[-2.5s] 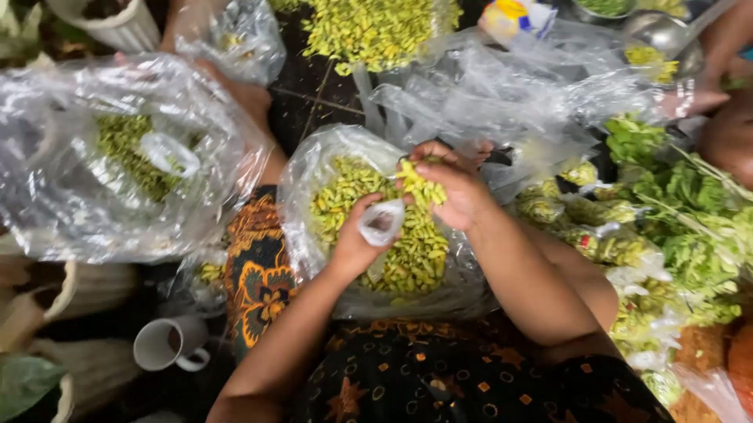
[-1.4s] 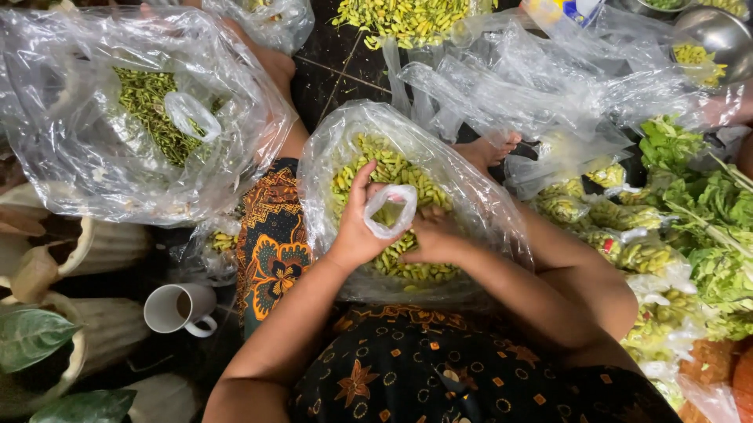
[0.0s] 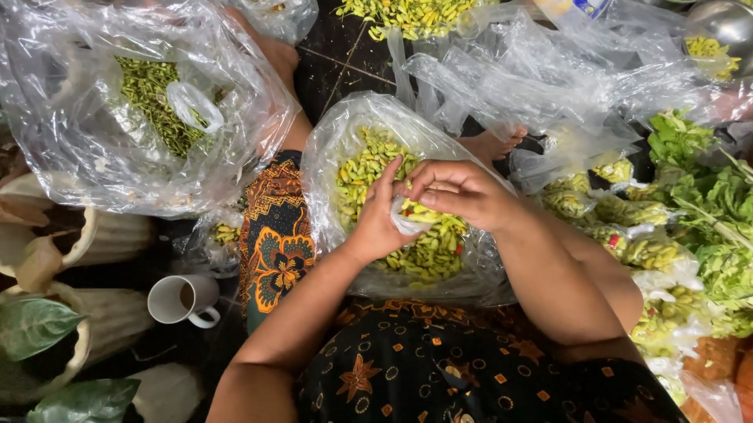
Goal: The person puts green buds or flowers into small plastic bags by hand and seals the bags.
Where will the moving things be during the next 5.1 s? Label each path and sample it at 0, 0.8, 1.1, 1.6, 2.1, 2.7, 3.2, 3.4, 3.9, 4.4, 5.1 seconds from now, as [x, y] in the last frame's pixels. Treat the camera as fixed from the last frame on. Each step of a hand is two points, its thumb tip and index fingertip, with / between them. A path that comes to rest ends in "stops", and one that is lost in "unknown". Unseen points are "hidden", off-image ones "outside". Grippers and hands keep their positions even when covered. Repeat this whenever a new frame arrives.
small clear plastic bag: [408, 217] [393, 189] [396, 187] [387, 188] [417, 206] [407, 207] [411, 207] [416, 205] [415, 202] [417, 219] [425, 207]
handful of green buds: hidden hidden hidden hidden [428, 180] [418, 201] [411, 201] [414, 201] hidden hidden hidden
left hand: [430, 228]/[400, 156] [410, 203]/[363, 139] [412, 198]/[369, 138] [402, 202]/[358, 141] [431, 221]/[399, 153] [425, 221]/[387, 151] [429, 228]/[396, 155] [431, 229]/[401, 157] [419, 221]/[387, 155] [432, 246]/[404, 168] [408, 202]/[394, 163]
right hand: [423, 201]/[413, 200] [399, 244]/[405, 212] [387, 253]/[386, 211] [413, 242]/[403, 225] [438, 166]/[427, 161] [423, 194]/[406, 171] [422, 208]/[425, 188] [424, 211]/[422, 180] [435, 215]/[429, 201] [428, 249]/[422, 224] [440, 201]/[431, 195]

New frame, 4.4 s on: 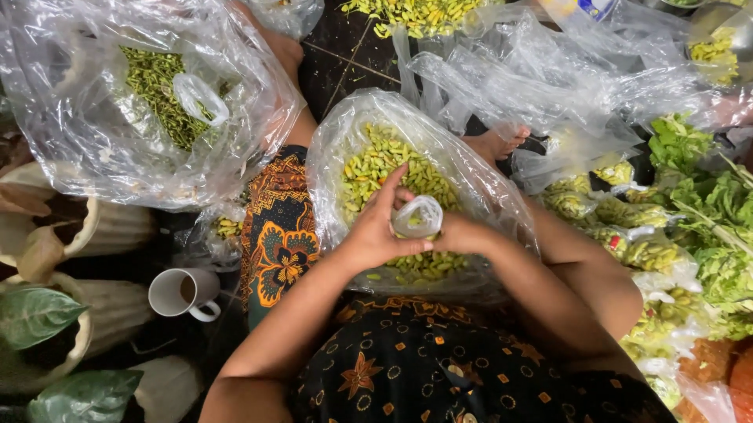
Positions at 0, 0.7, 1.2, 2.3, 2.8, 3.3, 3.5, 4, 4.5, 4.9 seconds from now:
small clear plastic bag: [416, 220] [427, 208] [438, 200] [437, 192] [424, 203] [417, 228] [413, 235] [408, 206] [407, 232] [412, 221]
left hand: [432, 247]/[404, 168] [408, 202]/[395, 163] [404, 201]/[385, 156] [411, 226]/[410, 235] [387, 190]/[385, 185] [403, 207]/[406, 198] [396, 210]/[402, 207] [399, 223]/[401, 219] [391, 223]/[398, 227] [396, 224]/[393, 220]
right hand: [428, 250]/[421, 224] [440, 202]/[432, 196] [433, 205]/[434, 178] [413, 255]/[391, 251] [460, 223]/[471, 230] [429, 203]/[422, 202] [417, 207]/[416, 197] [407, 221]/[410, 211] [405, 226]/[401, 216] [408, 227]/[404, 219]

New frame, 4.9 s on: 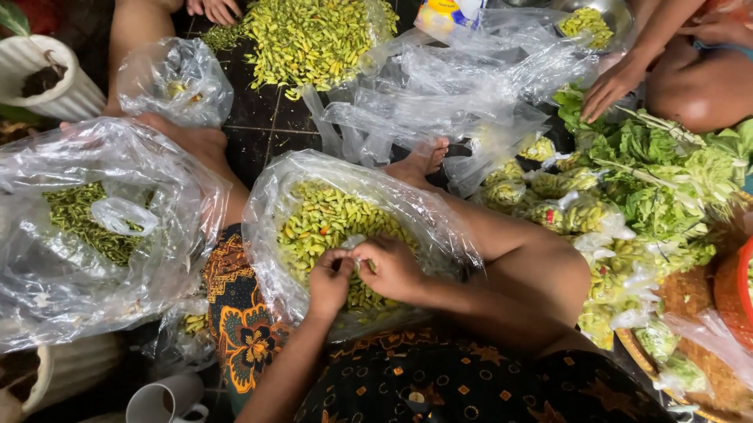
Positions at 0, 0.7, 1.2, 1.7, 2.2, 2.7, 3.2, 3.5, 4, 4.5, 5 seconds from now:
small clear plastic bag: [354, 258] [416, 217] [546, 147] [532, 159] stops
small clear plastic bag: hidden hidden hidden hidden [368, 226] [349, 225] [336, 218] [322, 224] [326, 230] [326, 228] [321, 236]
left hand: [352, 261]/[349, 257] [396, 264]/[374, 220] [376, 266]/[369, 240] [372, 266]/[362, 237] [376, 257]/[373, 227] [388, 257]/[392, 247] [315, 233]/[327, 243] [356, 252]/[337, 232] [344, 257]/[344, 243] [344, 260]/[337, 249] [320, 261]/[325, 256]
right hand: [362, 261]/[355, 255] [454, 194]/[445, 187] [464, 146]/[462, 130] [402, 165]/[407, 154] [436, 218]/[394, 170] [376, 243]/[358, 214] [359, 229]/[354, 206] [347, 244]/[327, 228] [342, 253]/[338, 234] [342, 246]/[340, 223] [358, 251]/[345, 227]

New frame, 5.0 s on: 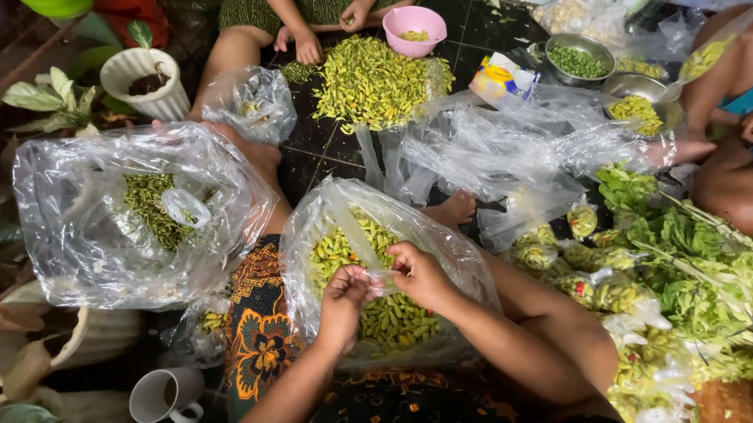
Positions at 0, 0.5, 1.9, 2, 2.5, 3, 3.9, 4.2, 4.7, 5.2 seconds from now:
small clear plastic bag: [367, 256] [371, 259] [371, 267] [375, 269] [369, 272] [369, 263] [359, 292] [380, 297] [369, 272] [366, 267]
left hand: [363, 278]/[368, 275] [375, 286]/[381, 286] [369, 279]/[367, 269] [386, 293]/[376, 277] [371, 286]/[371, 274] [365, 275]/[364, 273] [378, 303]/[363, 260] [395, 301]/[387, 261] [386, 288]/[373, 248] [380, 277]/[363, 239]
right hand: [397, 278]/[389, 253] [399, 280]/[387, 270] [385, 281]/[386, 281] [391, 267]/[390, 268] [388, 277]/[389, 279] [380, 281]/[367, 276] [386, 276]/[385, 257] [380, 330]/[379, 297] [393, 343]/[379, 311] [425, 270]/[410, 251]

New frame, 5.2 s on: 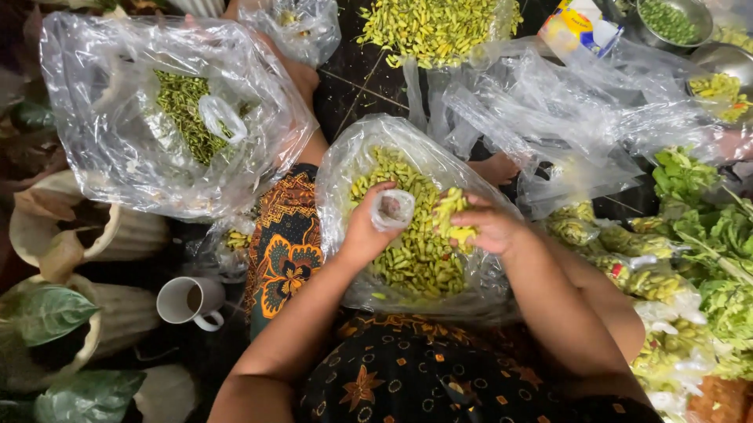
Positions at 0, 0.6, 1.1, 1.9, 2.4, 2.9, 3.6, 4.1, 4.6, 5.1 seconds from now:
small clear plastic bag: [392, 210] [418, 216] [417, 226] [416, 220] [430, 229] [433, 248] [410, 218] [417, 216] [405, 220] [411, 225]
handful of green buds: [453, 219] [435, 202] [427, 219] hidden hidden hidden hidden hidden hidden hidden
left hand: [405, 223]/[393, 182] [434, 236]/[419, 181] [436, 244]/[414, 177] [426, 234]/[406, 180] [430, 243]/[406, 188] [429, 254]/[437, 219] [426, 234]/[416, 200] [426, 235]/[410, 181] [415, 237]/[397, 183] [420, 240]/[406, 189]
right hand: [453, 222]/[439, 202] [426, 219]/[422, 198] [446, 204]/[430, 200] [442, 182]/[434, 178] [403, 217]/[407, 191] [405, 219]/[416, 219] [426, 226]/[417, 204] [453, 185]/[444, 176] [429, 268]/[416, 245] [451, 225]/[448, 208]

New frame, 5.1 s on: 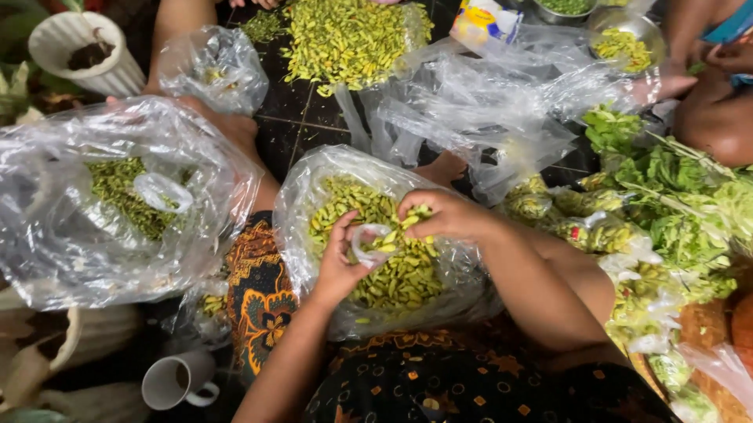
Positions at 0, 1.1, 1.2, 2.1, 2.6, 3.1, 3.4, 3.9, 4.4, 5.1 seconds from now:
small clear plastic bag: [371, 244] [376, 250] [375, 253] [377, 244] [367, 265] [392, 269] [387, 242] [401, 261] [354, 216] [364, 274]
left hand: [383, 257]/[358, 210] [387, 264]/[355, 208] [388, 263]/[353, 208] [370, 252]/[353, 226] [382, 275]/[336, 231] [386, 272]/[390, 269] [382, 255]/[391, 248] [389, 267]/[382, 264] [339, 210]/[352, 202] [351, 261]/[361, 256]
right hand: [408, 237]/[401, 220] [400, 232]/[385, 231] [390, 240]/[374, 227] [399, 246]/[388, 229] [382, 267]/[369, 253] [418, 255]/[424, 253] [378, 333]/[341, 320] [436, 260]/[434, 258] [382, 274]/[384, 291] [366, 256]/[360, 253]

